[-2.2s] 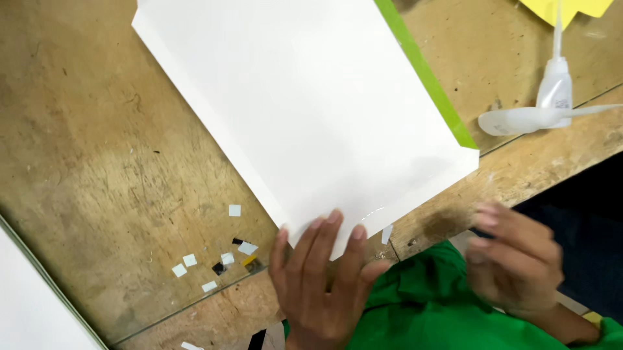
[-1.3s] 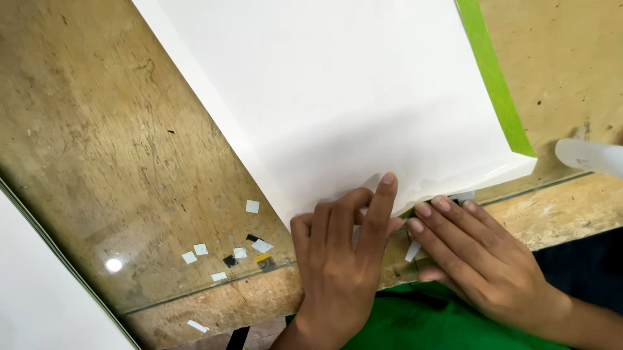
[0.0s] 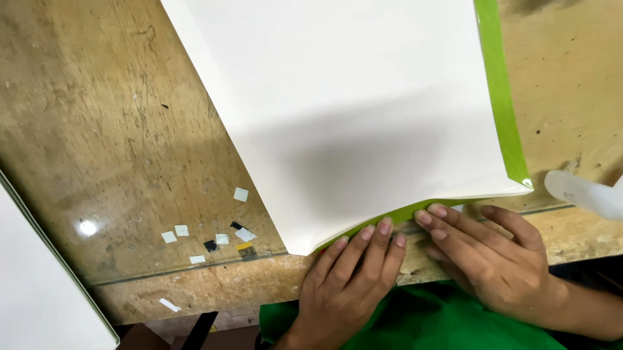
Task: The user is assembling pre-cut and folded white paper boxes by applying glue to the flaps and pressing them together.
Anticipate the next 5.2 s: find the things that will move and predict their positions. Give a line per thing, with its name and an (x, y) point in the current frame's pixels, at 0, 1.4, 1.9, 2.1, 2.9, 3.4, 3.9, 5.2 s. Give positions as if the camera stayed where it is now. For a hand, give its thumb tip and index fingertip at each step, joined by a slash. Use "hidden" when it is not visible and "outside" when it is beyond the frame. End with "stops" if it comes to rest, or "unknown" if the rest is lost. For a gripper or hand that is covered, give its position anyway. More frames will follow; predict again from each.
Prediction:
white paper sheet with green flaps: (346, 87) (346, 82) (342, 81) (341, 80) (357, 88) (351, 96) (341, 105) (341, 110)
left hand: (392, 261)/(404, 239) (403, 254)/(404, 237) (398, 259)/(403, 240) (391, 273)/(400, 243) (304, 301)/(276, 265) (294, 266)/(265, 231) (285, 268)/(260, 225) (274, 264)/(255, 223)
right hand: (428, 245)/(434, 228) (496, 217)/(539, 199) (512, 216)/(557, 207) (512, 220)/(555, 210) (422, 260)/(454, 227) (399, 250)/(415, 224) (348, 262)/(354, 240) (349, 268)/(361, 243)

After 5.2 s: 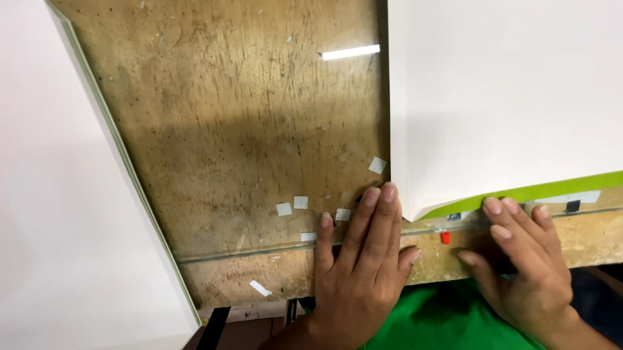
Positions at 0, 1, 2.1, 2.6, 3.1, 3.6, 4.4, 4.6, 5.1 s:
white paper sheet with green flaps: (521, 78) (525, 92) (601, 68) (474, 152) (463, 123) (535, 102) (507, 139) (505, 140) (513, 135)
translucent glue bottle with long nozzle: outside outside outside outside outside outside (487, 280) (487, 280) (525, 276)
left hand: (421, 243)/(397, 197) (395, 244)/(402, 199) (475, 241)/(472, 220) (622, 280)/outside (420, 250)/(435, 249) (433, 253)/(419, 232) (355, 236)/(323, 186) (356, 237)/(325, 186) (356, 236)/(331, 189)
right hand: (468, 254)/(499, 226) (395, 274)/(425, 253) outside outside outside outside (471, 293)/(487, 267) (468, 291)/(485, 265) (505, 282)/(524, 257)

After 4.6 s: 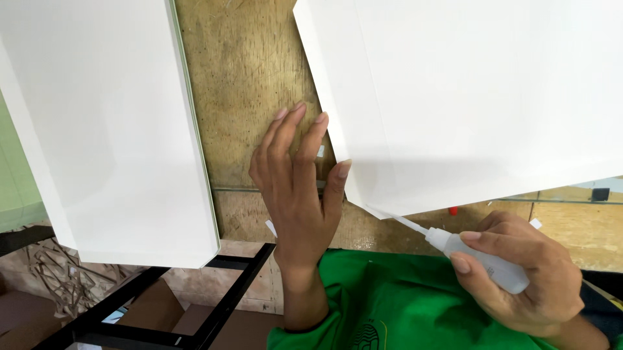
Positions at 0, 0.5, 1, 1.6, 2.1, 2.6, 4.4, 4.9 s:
white paper sheet with green flaps: (477, 83) (486, 81) (525, 78) (500, 77) (522, 81) (509, 78) (511, 72) (513, 72)
translucent glue bottle with long nozzle: (487, 263) (531, 267) outside (515, 269) outside (537, 272) hidden hidden
right hand: (457, 259)/(477, 233) (498, 257)/(520, 234) (602, 252)/outside (486, 264)/(511, 241) (594, 253)/outside (504, 261)/(537, 246) unknown

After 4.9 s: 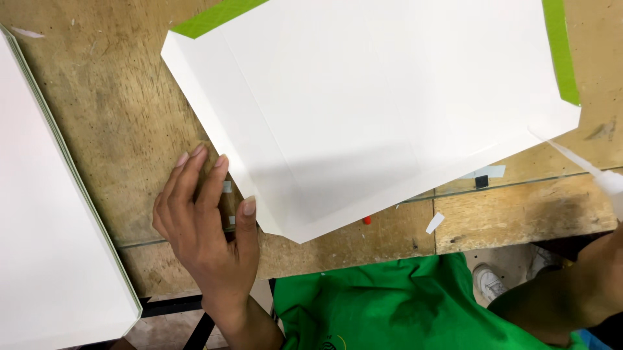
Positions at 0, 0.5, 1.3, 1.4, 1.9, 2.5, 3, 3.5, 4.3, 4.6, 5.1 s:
white paper sheet with green flaps: (378, 87) (378, 90) (386, 80) (384, 79) (390, 75) (397, 75) (399, 69) (397, 68) stops
translucent glue bottle with long nozzle: hidden (594, 230) outside outside outside stops
left hand: (245, 201)/(225, 162) (245, 201)/(224, 162) (422, 253)/(368, 182) (453, 227)/(422, 159) (443, 185)/(436, 127) (415, 164)/(452, 100) (426, 157)/(443, 101) (427, 158)/(439, 101) stops

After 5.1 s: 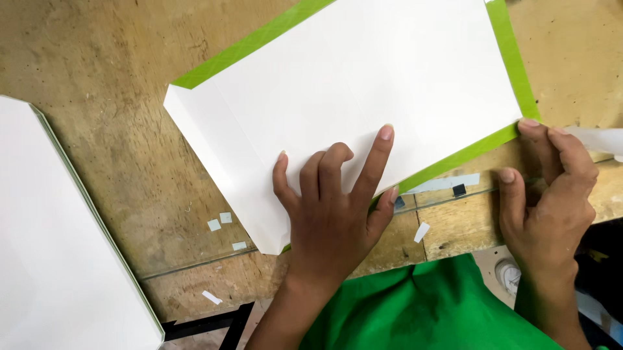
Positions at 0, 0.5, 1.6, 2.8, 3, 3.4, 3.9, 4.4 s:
white paper sheet with green flaps: (352, 107) (350, 111) (340, 115) (301, 117) (297, 123) (291, 128) (295, 142) (315, 147)
left hand: (390, 182)/(385, 134) (392, 195)/(380, 145) (264, 265)/(242, 217) (280, 256)/(214, 235) (279, 255)/(215, 234) (270, 256)/(220, 234) (250, 248)/(209, 241) (251, 249)/(224, 239)
right hand: (514, 162)/(555, 135) (514, 181)/(545, 140) (401, 242)/(412, 205) (318, 257)/(325, 240) (313, 265)/(317, 247) (298, 274)/(293, 264) (297, 282)/(279, 269) (291, 284)/(263, 276)

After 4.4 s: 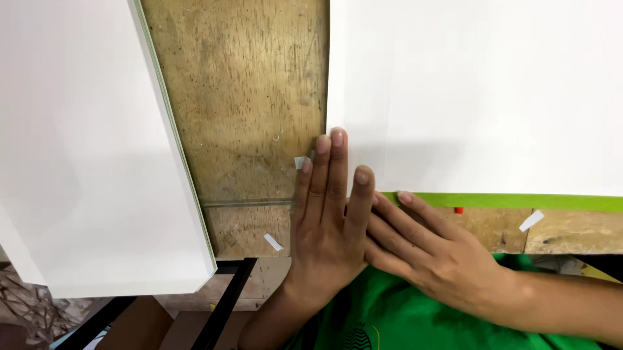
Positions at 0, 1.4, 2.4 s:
white paper sheet with green flaps: (496, 83) outside (574, 24)
left hand: (364, 195)/(364, 174) (555, 268)/(564, 225) (525, 254)/(509, 203)
right hand: (385, 245)/(355, 230) outside outside

